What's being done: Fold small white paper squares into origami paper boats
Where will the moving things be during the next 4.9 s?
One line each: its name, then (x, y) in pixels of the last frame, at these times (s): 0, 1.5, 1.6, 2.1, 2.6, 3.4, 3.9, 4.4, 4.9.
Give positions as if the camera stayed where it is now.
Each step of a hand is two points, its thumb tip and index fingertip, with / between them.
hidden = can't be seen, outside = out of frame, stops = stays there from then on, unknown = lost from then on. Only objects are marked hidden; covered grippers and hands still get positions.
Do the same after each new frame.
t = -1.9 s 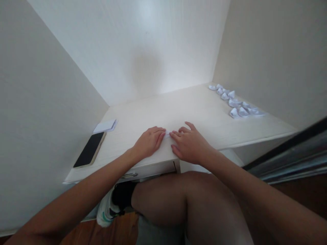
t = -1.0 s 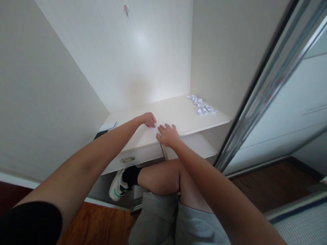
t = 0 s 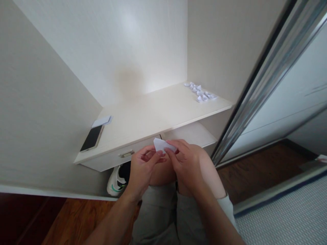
folded white paper: (162, 145) (154, 154) (154, 154) (155, 153) (146, 137) (146, 101) (151, 109) stops
left hand: (164, 151)/(161, 146) (156, 159)/(154, 156) (156, 159)/(154, 156) (157, 158)/(155, 156) (149, 140)/(145, 138) (149, 105)/(145, 104) (152, 111)/(150, 112) stops
right hand: (168, 149)/(164, 143) (159, 154)/(159, 151) (160, 154)/(159, 152) unknown

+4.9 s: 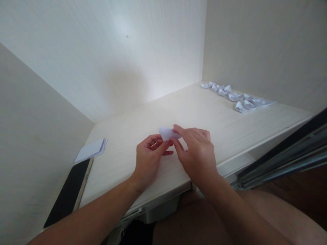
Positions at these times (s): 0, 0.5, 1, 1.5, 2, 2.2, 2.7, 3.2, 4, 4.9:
left hand: (172, 139)/(167, 137) (173, 140)/(168, 137) (174, 141)/(170, 139) (174, 140)/(169, 139) (174, 140)/(173, 139) (174, 139)/(174, 139) (171, 137)/(172, 139) (173, 141)/(173, 140) (172, 138)/(172, 138) (172, 138)/(169, 136)
right hand: (175, 136)/(172, 127) (175, 136)/(172, 132) (175, 139)/(174, 137) (173, 132)/(171, 141) (173, 133)/(172, 141) (173, 137)/(171, 138) (171, 138)/(167, 139) (170, 138)/(175, 133) (172, 139)/(174, 134) (173, 140)/(174, 140)

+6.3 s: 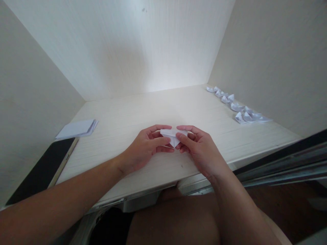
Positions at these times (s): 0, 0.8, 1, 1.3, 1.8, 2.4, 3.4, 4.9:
folded white paper: (173, 137) (171, 140) (172, 141) (170, 142) (172, 138) (170, 138) (170, 137) (167, 133)
left hand: (174, 140)/(172, 129) (172, 136)/(170, 135) (171, 134)/(171, 136) (173, 134)/(169, 136) (175, 137)/(168, 128) (172, 138)/(168, 130) (167, 130)/(161, 120) (171, 136)/(167, 129)
right hand: (175, 133)/(176, 127) (173, 137)/(173, 135) (174, 137)/(172, 136) (169, 136)/(170, 136) (171, 136)/(175, 129) (169, 138)/(172, 134) (175, 134)/(181, 131) (171, 135)/(172, 132)

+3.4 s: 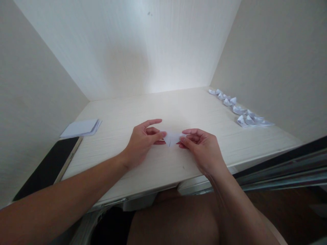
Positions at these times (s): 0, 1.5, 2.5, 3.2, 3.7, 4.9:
left hand: (170, 132)/(163, 121) (174, 137)/(170, 130) (174, 139)/(173, 136) (174, 137)/(173, 134) (175, 141)/(170, 138) (172, 139)/(171, 141)
right hand: (178, 136)/(183, 132) (174, 137)/(174, 134) (175, 138)/(173, 139) (176, 136)/(171, 135) (174, 138)/(172, 138) (179, 139)/(176, 143)

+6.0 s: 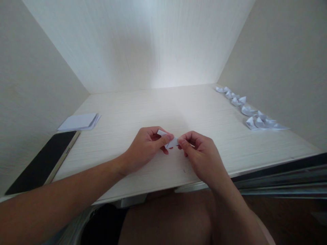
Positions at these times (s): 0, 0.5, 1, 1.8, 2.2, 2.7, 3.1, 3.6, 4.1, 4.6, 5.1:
folded white paper: (171, 141) (169, 140) (172, 138) (176, 142) (181, 143) (180, 146) (179, 143) (178, 141) (178, 136) (169, 133) (171, 135)
left hand: (177, 136)/(173, 141) (181, 140)/(174, 142) (179, 145)/(174, 147) (174, 148)/(172, 145) (175, 144)/(178, 140) (179, 143)/(179, 142) (181, 148)/(178, 142) (179, 143)/(175, 140) (180, 140)/(177, 136) (175, 138)/(171, 135) (174, 135)/(170, 132)
right hand: (180, 138)/(180, 146) (176, 139)/(178, 141) (176, 138)/(175, 137) (177, 138)/(182, 136) (183, 137)/(186, 135) (182, 136)/(183, 136) (181, 133)/(182, 133) (181, 131)/(179, 129) (179, 131)/(176, 126) (171, 139)/(164, 121) (173, 131)/(168, 119)

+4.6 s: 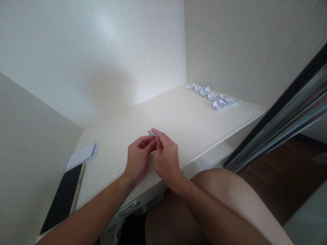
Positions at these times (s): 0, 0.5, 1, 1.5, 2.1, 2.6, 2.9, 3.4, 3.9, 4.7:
folded white paper: (154, 136) (156, 137) (159, 139) (162, 140) (165, 143) (164, 143) (163, 143) (158, 138) (157, 139) (159, 142)
left hand: (159, 138)/(157, 137) (157, 136)/(155, 136) (159, 138)/(158, 134) (162, 139)/(161, 136) (165, 142)/(163, 139) (164, 141)/(164, 138) (162, 141)/(160, 140) (159, 137)/(160, 138) (158, 136)/(156, 136) (159, 142)/(162, 141)
right hand: (157, 140)/(148, 129) (156, 133)/(151, 126) (160, 129)/(154, 127) (161, 127)/(153, 129) (160, 132)/(156, 136) (160, 131)/(156, 135) (160, 130)/(157, 137) (157, 132)/(152, 128) (159, 131)/(155, 131) (158, 139)/(157, 139)

